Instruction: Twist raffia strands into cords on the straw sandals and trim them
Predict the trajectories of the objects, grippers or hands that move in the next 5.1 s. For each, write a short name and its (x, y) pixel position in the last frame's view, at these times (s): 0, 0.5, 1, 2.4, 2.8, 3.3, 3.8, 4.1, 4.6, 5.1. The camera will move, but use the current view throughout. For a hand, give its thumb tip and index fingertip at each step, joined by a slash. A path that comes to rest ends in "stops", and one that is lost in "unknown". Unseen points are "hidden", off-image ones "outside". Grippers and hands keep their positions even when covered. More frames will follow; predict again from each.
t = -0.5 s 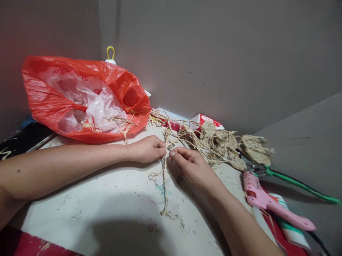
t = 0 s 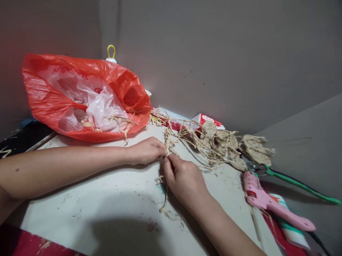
left hand: (167, 154)/(159, 158) (169, 153)/(166, 159) (176, 154)/(166, 160) (171, 153)/(168, 160) (170, 150)/(162, 159) (168, 151)/(162, 154) (167, 150)/(160, 152) (167, 149)/(162, 152) (166, 148)/(162, 151) (165, 147)/(157, 147)

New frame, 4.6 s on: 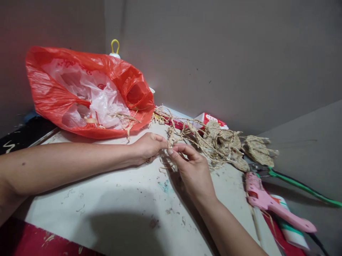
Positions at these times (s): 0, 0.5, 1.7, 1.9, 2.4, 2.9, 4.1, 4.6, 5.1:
left hand: (169, 146)/(166, 149) (168, 146)/(160, 145) (170, 148)/(166, 154) (170, 148)/(165, 154) (171, 150)/(164, 155) (172, 150)/(165, 149) (177, 147)/(166, 150) (173, 148)/(167, 153) (175, 150)/(168, 157)
right hand: (169, 150)/(171, 153) (170, 149)/(175, 157) (171, 153)/(173, 155) (173, 152)/(173, 155) (173, 151)/(180, 160) (168, 157)/(165, 164) (171, 158)/(168, 161) (187, 146)/(186, 143) (170, 155)/(169, 163)

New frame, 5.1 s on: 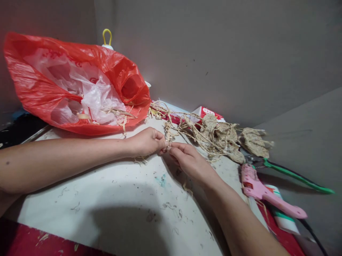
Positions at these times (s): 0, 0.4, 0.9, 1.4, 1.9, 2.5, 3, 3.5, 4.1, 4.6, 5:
left hand: (171, 145)/(164, 152) (170, 143)/(161, 148) (163, 148)/(165, 153) (161, 158)/(166, 159) (162, 139)/(165, 137) (156, 141)/(156, 146) (130, 88)/(135, 92) (126, 107)/(128, 108) (129, 84)/(125, 83) (122, 83)/(120, 83) (120, 111)/(112, 116)
right hand: (166, 149)/(166, 157) (166, 145)/(176, 154) (164, 146)/(167, 154) (161, 146)/(171, 156) (166, 143)/(166, 149) (167, 145)/(167, 152) (168, 144)/(167, 149) (167, 145)/(165, 151) (165, 145)/(164, 152) stops

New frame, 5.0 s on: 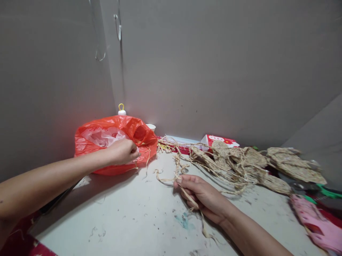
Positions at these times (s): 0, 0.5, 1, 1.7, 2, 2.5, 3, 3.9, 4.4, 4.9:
loose raffia strand: (136, 161) (137, 163) (165, 178) (171, 179) (172, 184) (174, 186) (174, 189) hidden hidden hidden
left hand: (136, 154)/(131, 158) (138, 159)/(135, 158) (161, 181)/(162, 179) (172, 182)/(174, 183) (172, 191)/(178, 179) (177, 180)/(173, 179) (176, 176)/(170, 184) (178, 181)/(181, 180) (176, 178)/(177, 187) (179, 176)/(173, 182)
right hand: (175, 179)/(176, 188) (174, 179)/(176, 188) (175, 179)/(177, 187) (172, 178)/(179, 188) (173, 176)/(185, 190) (173, 176)/(179, 185) (174, 174)/(182, 186) (177, 176)/(181, 185) stops

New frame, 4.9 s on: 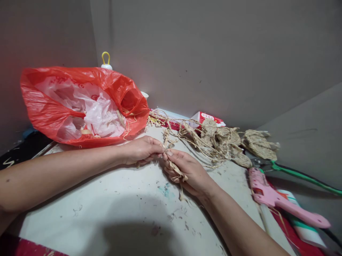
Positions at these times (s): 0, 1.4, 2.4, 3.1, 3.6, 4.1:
left hand: (169, 151)/(161, 157) (167, 153)/(162, 159) (168, 156)/(159, 162) (166, 148)/(162, 155) (171, 154)/(165, 163) (169, 155)/(166, 166)
right hand: (165, 152)/(167, 161) (165, 153)/(167, 163) (163, 166)/(163, 175) (181, 145)/(178, 152) (164, 158)/(168, 165) (167, 154)/(174, 165)

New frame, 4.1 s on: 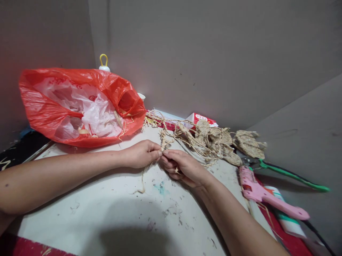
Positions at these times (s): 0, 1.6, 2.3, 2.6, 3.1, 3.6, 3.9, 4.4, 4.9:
left hand: (164, 154)/(162, 164) (168, 181)/(156, 192) (157, 154)/(159, 162) (158, 153)/(157, 161) (163, 156)/(159, 161) (162, 156)/(156, 163) (165, 155)/(157, 159) (164, 156)/(158, 160) (163, 153)/(156, 157)
right hand: (162, 153)/(169, 163) (162, 151)/(163, 158) (158, 155)/(162, 163) (160, 155)/(162, 164) (158, 158)/(160, 166) (156, 162)/(157, 173) (157, 166)/(158, 176) (148, 182)/(149, 190) (166, 147)/(168, 156)

